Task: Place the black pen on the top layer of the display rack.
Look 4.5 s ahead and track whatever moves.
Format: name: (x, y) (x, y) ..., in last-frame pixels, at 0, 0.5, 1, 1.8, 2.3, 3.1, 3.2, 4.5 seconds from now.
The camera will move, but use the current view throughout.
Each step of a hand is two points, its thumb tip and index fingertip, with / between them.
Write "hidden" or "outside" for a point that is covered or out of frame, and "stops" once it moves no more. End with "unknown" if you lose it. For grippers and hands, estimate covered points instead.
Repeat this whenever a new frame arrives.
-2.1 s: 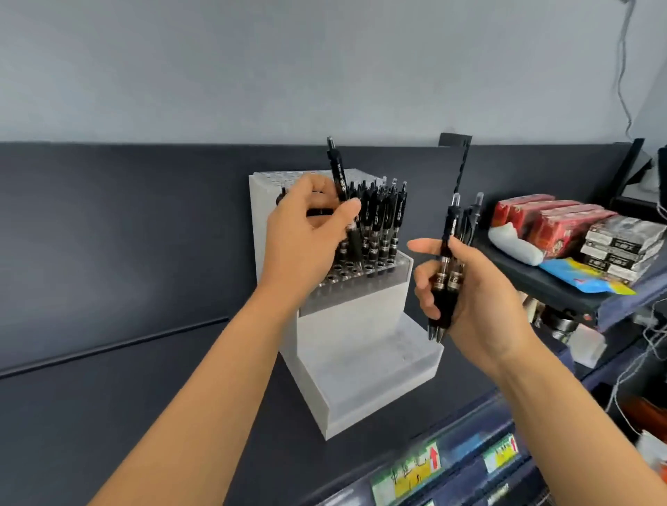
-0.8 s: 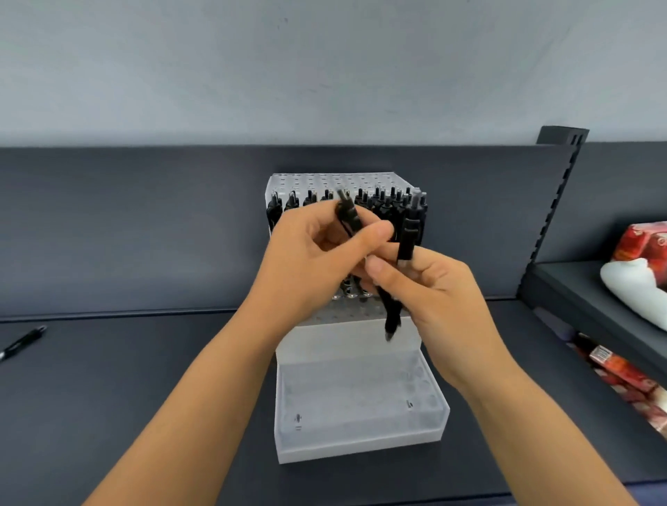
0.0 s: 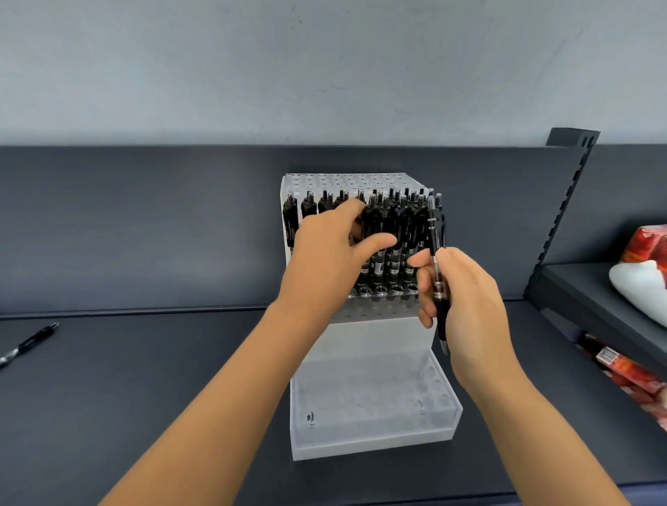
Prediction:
black pen: (361, 230) (372, 239) (366, 241) (366, 241) (366, 241) hidden hidden hidden
black pen: (438, 273) (421, 274) (408, 272) (341, 226) (346, 244) hidden hidden hidden
black pen: (26, 345) (26, 345) (26, 345) (26, 345) (26, 345) (26, 345) (26, 345) (63, 322)
left hand: (399, 231)/(364, 226) (372, 232)/(366, 239) (371, 234)/(361, 249) (342, 236)/(340, 222) (343, 260)/(342, 256) (108, 413)/(68, 395) (34, 436)/outside outside
right hand: (433, 255)/(409, 267) (415, 257)/(401, 260) (399, 260)/(406, 248) (399, 258)/(388, 244) (367, 299)/(372, 268) (137, 394)/(145, 351) (45, 418)/(63, 374) outside

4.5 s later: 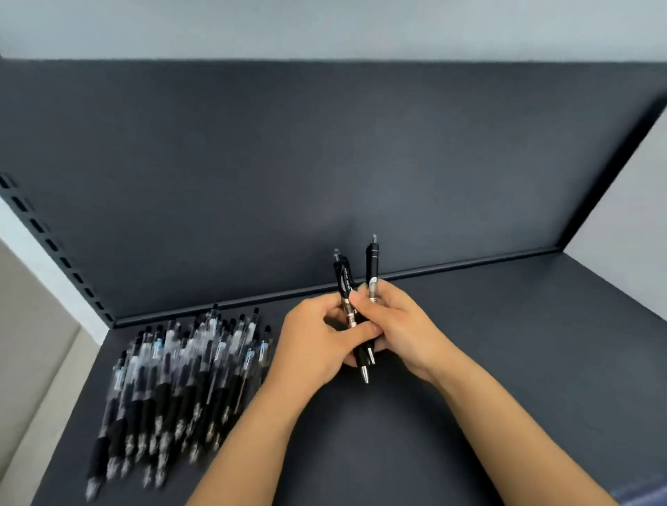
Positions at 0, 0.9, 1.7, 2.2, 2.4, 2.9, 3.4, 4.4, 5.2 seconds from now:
black pen: (351, 316) outside outside hidden hidden hidden hidden hidden hidden
black pen: (357, 310) outside outside outside outside outside outside outside hidden
black pen: (372, 292) outside outside outside outside outside outside outside outside
left hand: (379, 326)/(373, 309) outside outside outside outside outside outside outside outside
right hand: (349, 294)/(352, 302) outside outside outside outside outside outside outside outside

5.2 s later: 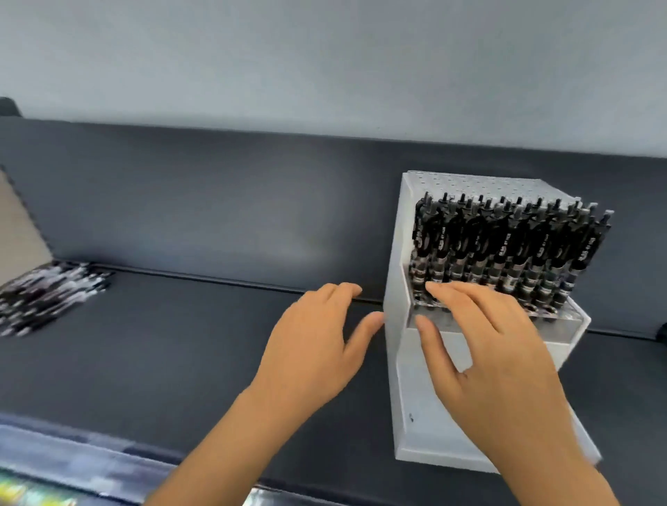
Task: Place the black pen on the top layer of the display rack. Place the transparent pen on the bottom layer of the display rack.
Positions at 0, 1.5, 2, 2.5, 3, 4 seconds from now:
transparent pen with black grip: hidden hidden hidden hidden (64, 336) (526, 313)
transparent pen with black grip: hidden hidden hidden hidden (72, 345) (632, 423)
transparent pen with black grip: hidden (70, 318) (63, 321) (83, 332) (73, 347) (649, 441)
left hand: (382, 310)/(363, 282) (68, 267)/(78, 265) (59, 247)/(76, 240) (68, 276)/(87, 268) (108, 299)/(137, 287) (523, 288)/(534, 303)
right hand: (427, 317)/(433, 285) (73, 281)/(92, 291) (84, 296)/(85, 296) (94, 306)/(115, 299) (88, 311)/(69, 320) (638, 396)/(622, 386)

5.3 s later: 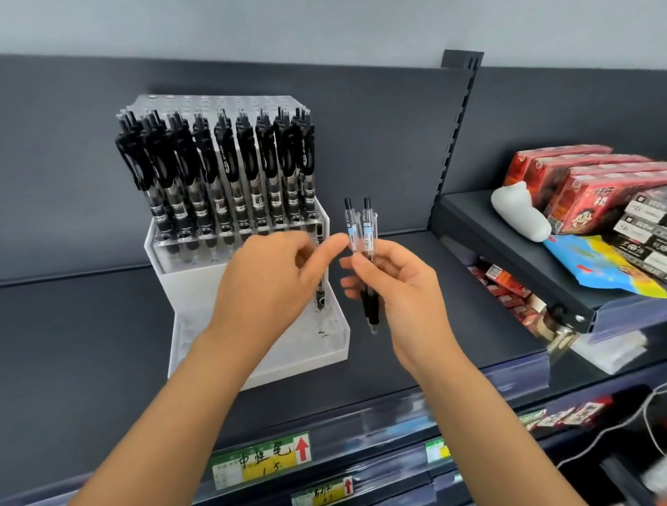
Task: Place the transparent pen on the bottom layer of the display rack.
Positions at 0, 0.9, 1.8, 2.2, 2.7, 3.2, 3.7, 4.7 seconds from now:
transparent pen with black grip: (359, 261) (297, 242) (306, 269) stops
transparent pen with black grip: (371, 266) (381, 246) (352, 261) (322, 236) (283, 248) (293, 266) (295, 274) (295, 274)
left hand: (344, 237)/(319, 274) (296, 232)/(295, 238) (307, 270)/(300, 289) (321, 271)/(322, 268) (297, 254)/(294, 250) (310, 282)/(289, 292) (279, 314)/(244, 291) outside
right hand: (354, 258)/(346, 246) (374, 246)/(361, 229) (338, 265)/(347, 252) (308, 251)/(312, 246) (325, 275)/(322, 269) (322, 302)/(325, 276) (290, 311)/(295, 270) outside

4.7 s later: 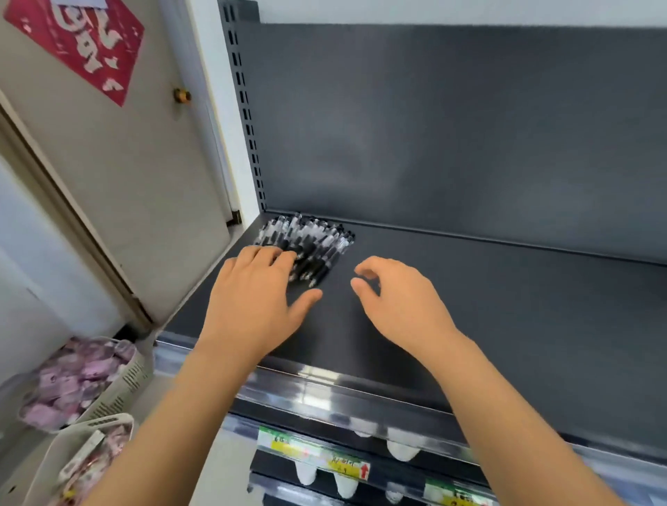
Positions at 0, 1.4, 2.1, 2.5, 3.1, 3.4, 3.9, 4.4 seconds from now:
transparent pen with black grip: hidden hidden (325, 261) (387, 267) outside outside outside outside
transparent pen with black grip: hidden (414, 269) (356, 264) (401, 265) outside outside outside outside
transparent pen with black grip: hidden (418, 291) (356, 279) (397, 283) outside outside outside outside
left hand: (319, 285)/(292, 253) (386, 241)/(369, 234) (346, 249)/(330, 240) (416, 245)/(390, 263) outside outside outside outside
right hand: (355, 276)/(353, 269) (422, 250)/(417, 266) (360, 250)/(355, 258) (410, 248)/(387, 256) outside outside outside outside

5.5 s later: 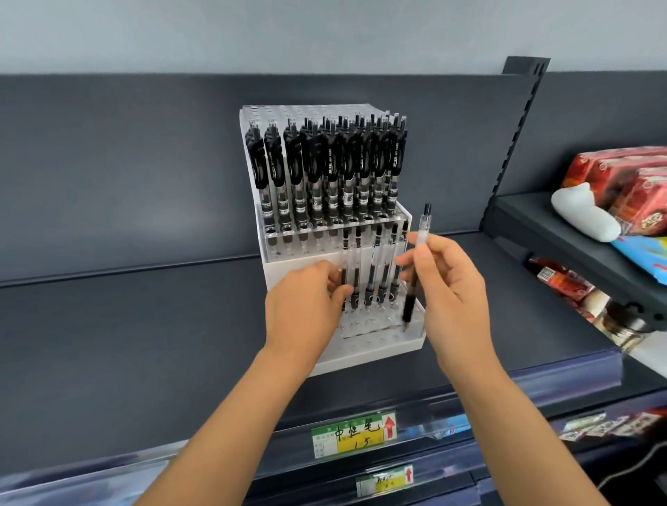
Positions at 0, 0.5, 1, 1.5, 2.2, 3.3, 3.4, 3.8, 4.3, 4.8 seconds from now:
transparent pen with black grip: (417, 266) (326, 233) (333, 269) (328, 271) hidden hidden hidden hidden hidden hidden
left hand: (354, 276)/(341, 273) (346, 249)/(344, 234) (349, 284)/(334, 280) (339, 275)/(327, 279) outside outside outside outside outside outside
right hand: (420, 245)/(404, 238) (367, 230)/(356, 212) (377, 282)/(371, 270) (368, 302)/(366, 281) outside outside outside outside outside outside

